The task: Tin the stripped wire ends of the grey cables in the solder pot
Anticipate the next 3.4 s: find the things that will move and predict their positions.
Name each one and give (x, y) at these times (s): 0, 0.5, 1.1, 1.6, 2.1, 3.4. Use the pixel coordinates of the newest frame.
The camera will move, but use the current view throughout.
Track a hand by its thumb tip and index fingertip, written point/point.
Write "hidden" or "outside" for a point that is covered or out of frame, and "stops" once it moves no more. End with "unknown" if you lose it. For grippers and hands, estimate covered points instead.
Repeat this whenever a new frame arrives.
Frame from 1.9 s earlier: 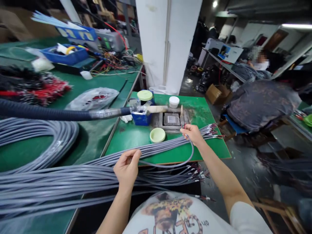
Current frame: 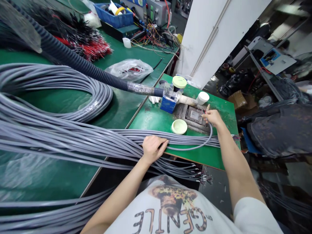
grey cable with stripped wire ends: (201, 146) (201, 143) (200, 149) (196, 151) (202, 145) (210, 156)
right hand: (201, 115)/(205, 119) (198, 116)/(202, 119) (190, 121)/(196, 124) (180, 125)/(181, 126) (200, 116)/(203, 119) (211, 125)/(212, 130)

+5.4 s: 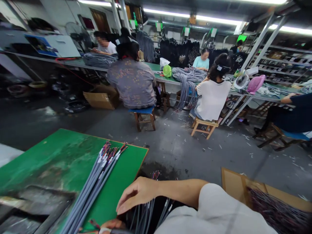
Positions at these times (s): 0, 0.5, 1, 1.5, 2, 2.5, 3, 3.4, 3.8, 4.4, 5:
right hand: (118, 217)/(118, 213) outside/(113, 230) (102, 221)/(101, 220) outside outside outside outside outside outside outside outside

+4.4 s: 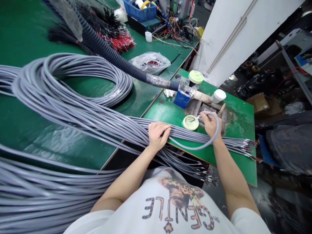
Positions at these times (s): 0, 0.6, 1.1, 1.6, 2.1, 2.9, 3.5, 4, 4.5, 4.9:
grey cable with stripped wire ends: (209, 143) (206, 142) (219, 127) (217, 122) (217, 122) (210, 182) (210, 187) (208, 185) (208, 184) (207, 189)
left hand: (169, 129)/(171, 127) (171, 130)/(172, 127) (169, 131)/(166, 122) (170, 131)/(167, 122) (170, 132)/(168, 123) (204, 152)/(206, 150) (205, 155)/(206, 154) (201, 154)/(202, 156) (202, 151)/(201, 154) (212, 157)/(208, 165)
right hand: (203, 114)/(200, 114) (196, 114)/(195, 114) (218, 105)/(217, 105) (220, 106)/(220, 107) (219, 107)/(218, 108) (206, 167)/(204, 164) (205, 171)/(204, 167) (206, 172)/(201, 169) (203, 170)/(203, 165) (205, 181)/(204, 180)

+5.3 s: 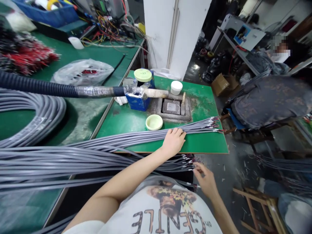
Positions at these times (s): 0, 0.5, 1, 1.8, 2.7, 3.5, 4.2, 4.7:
grey cable with stripped wire ends: hidden (198, 148) (180, 173) (181, 172) (175, 174) (176, 169) (177, 156) (177, 147)
left hand: (185, 140)/(186, 134) (190, 150)/(190, 150) (170, 145)/(171, 142) (170, 142)/(171, 140) (165, 150)/(167, 151) (170, 144)/(167, 145) (146, 139)/(146, 135) (143, 138)/(144, 136)
right hand: (196, 170)/(194, 165) (217, 144)/(213, 137) (176, 157)/(173, 160) (179, 149)/(177, 156) (173, 157)/(173, 165) (173, 144)/(170, 147) (162, 119)/(166, 127) (154, 115)/(159, 119)

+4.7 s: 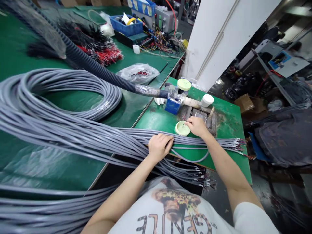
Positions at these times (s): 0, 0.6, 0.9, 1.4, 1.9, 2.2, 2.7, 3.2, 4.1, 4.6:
grey cable with stripped wire ends: (200, 160) (199, 160) (206, 153) (206, 152) (206, 152) (203, 155) (202, 156) (208, 150) (207, 160) (202, 171)
left hand: (172, 141)/(173, 139) (171, 141)/(173, 138) (171, 141)/(173, 138) (171, 141)/(173, 138) (171, 141)/(174, 139) (171, 141)/(174, 139) (171, 141)/(173, 138) (171, 141)/(173, 138) (177, 139)/(177, 137) (186, 136)/(188, 137)
right hand: (185, 122)/(187, 127) (185, 123)/(186, 126) (203, 116)/(204, 119) (204, 116)/(205, 118) (200, 115)/(201, 120) (187, 122)/(190, 127) (186, 123)/(187, 127) (204, 116)/(205, 118) (200, 124)/(204, 132) (191, 147)/(188, 148)

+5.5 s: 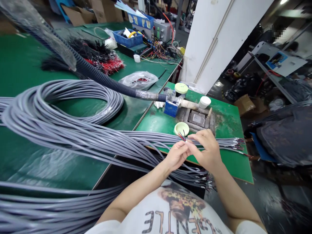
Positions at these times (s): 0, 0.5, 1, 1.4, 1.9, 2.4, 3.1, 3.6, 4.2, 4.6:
grey cable with stripped wire ends: (205, 175) (204, 172) (200, 168) (210, 168) (211, 145) (204, 142) (199, 142) (205, 129) (197, 127) (197, 128)
left hand: (189, 145)/(191, 147) (189, 145)/(192, 143) (182, 141)/(187, 141) (183, 139)/(188, 138) (168, 135)/(170, 133) (168, 137)/(170, 134) stops
right hand: (190, 143)/(188, 139) (186, 139)/(184, 142) (197, 147)/(189, 142) (194, 142)/(188, 137) (195, 118)/(192, 118) (185, 116)/(184, 118) (181, 116)/(181, 119) (203, 109)/(201, 110) stops

